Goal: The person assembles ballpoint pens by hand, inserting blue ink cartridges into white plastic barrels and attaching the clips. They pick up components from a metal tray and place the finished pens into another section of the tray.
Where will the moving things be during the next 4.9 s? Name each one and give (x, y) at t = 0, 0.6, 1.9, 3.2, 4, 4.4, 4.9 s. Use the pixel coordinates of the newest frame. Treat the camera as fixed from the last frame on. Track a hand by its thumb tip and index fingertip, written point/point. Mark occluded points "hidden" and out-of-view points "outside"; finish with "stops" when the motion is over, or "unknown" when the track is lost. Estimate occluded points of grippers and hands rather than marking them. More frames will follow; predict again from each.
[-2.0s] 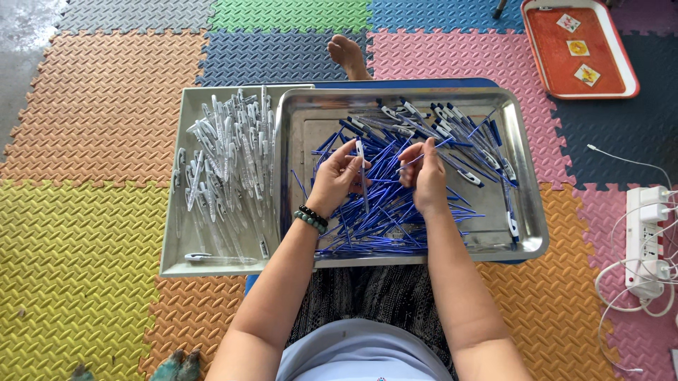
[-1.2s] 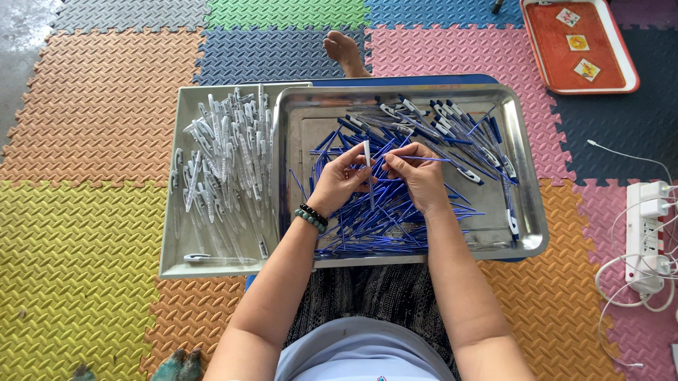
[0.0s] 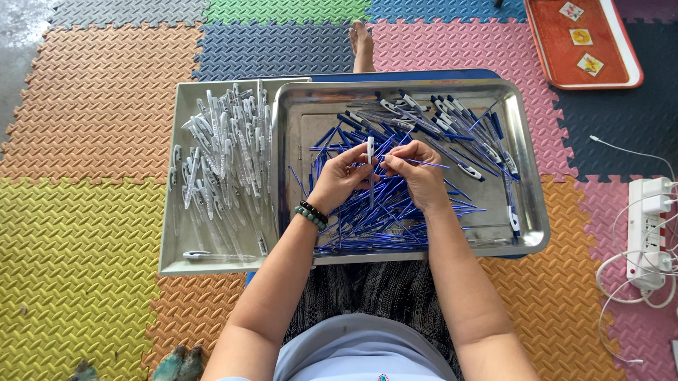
clear pen barrel with white clip: (371, 166) (371, 165) (368, 166) (383, 169) (382, 168) (377, 170) (372, 182)
thin blue ink refill: (417, 162) (412, 171) (425, 160) (434, 157) (438, 155) (447, 153) (467, 157)
blue ink refill with dark blue end plug: hidden hidden hidden hidden (389, 161) (399, 155) (424, 154)
left hand: (371, 166)/(369, 141) (371, 166)/(371, 141) (369, 166)/(367, 143) (381, 181)/(383, 165) (377, 181)/(379, 169) (373, 180)/(375, 157) (365, 187)/(380, 169)
right hand: (383, 155)/(394, 156) (376, 158)/(388, 160) (388, 155)/(396, 152) (403, 140)/(403, 149) (415, 137)/(405, 135) (436, 133)/(424, 129) (473, 135)/(461, 131)

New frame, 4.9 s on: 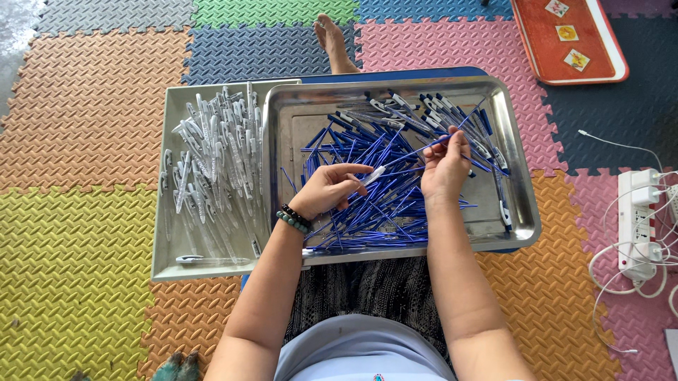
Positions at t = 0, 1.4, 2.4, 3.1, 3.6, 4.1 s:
clear pen barrel with white clip: (364, 182) (345, 158) hidden hidden hidden hidden
thin blue ink refill: (458, 155) (432, 155) (457, 149) (427, 152) (403, 155) (398, 133)
clear pen with white clip and blue end: hidden hidden hidden (410, 119) (345, 149) (356, 168)
left hand: (357, 187)/(372, 168) (365, 179)/(364, 176) (245, 158)/(235, 137) (347, 158)/(343, 142) (330, 132)/(332, 120) (355, 161)/(350, 139)
right hand: (462, 133)/(451, 129) (398, 135)/(396, 137) (445, 134)/(446, 135) (419, 138)/(424, 137) (383, 157)/(381, 167) (382, 138)/(385, 135)

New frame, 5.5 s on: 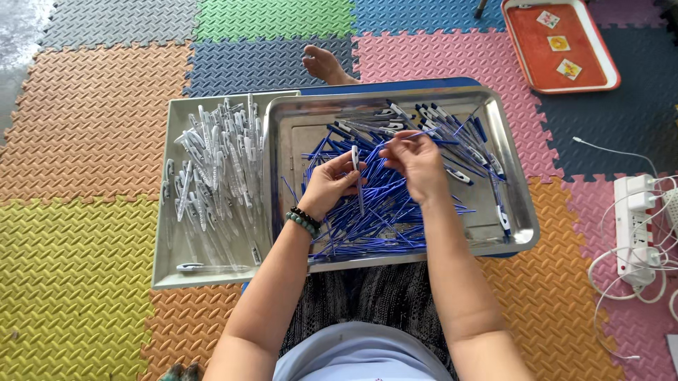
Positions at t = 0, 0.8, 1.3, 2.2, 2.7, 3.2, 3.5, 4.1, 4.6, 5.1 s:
thin blue ink refill: (421, 142) (388, 159) (385, 162) (390, 159) (413, 151) (413, 153) (412, 152) (414, 156) stops
clear pen with white clip and blue end: (358, 178) (360, 177) (359, 179) (359, 178) (369, 191) stops
left hand: (359, 173)/(355, 150) (360, 174)/(356, 149) (359, 173)/(356, 151) (360, 172)/(356, 151) (372, 187)/(375, 167) stops
right hand: (393, 138)/(397, 137) (361, 166)/(372, 163) (359, 167)/(368, 164) (365, 162)/(370, 158) (384, 148)/(380, 155) (382, 150)/(378, 156) (386, 147)/(377, 153) (384, 149)/(377, 156) (384, 149)/(377, 155) (390, 145)/(378, 147)

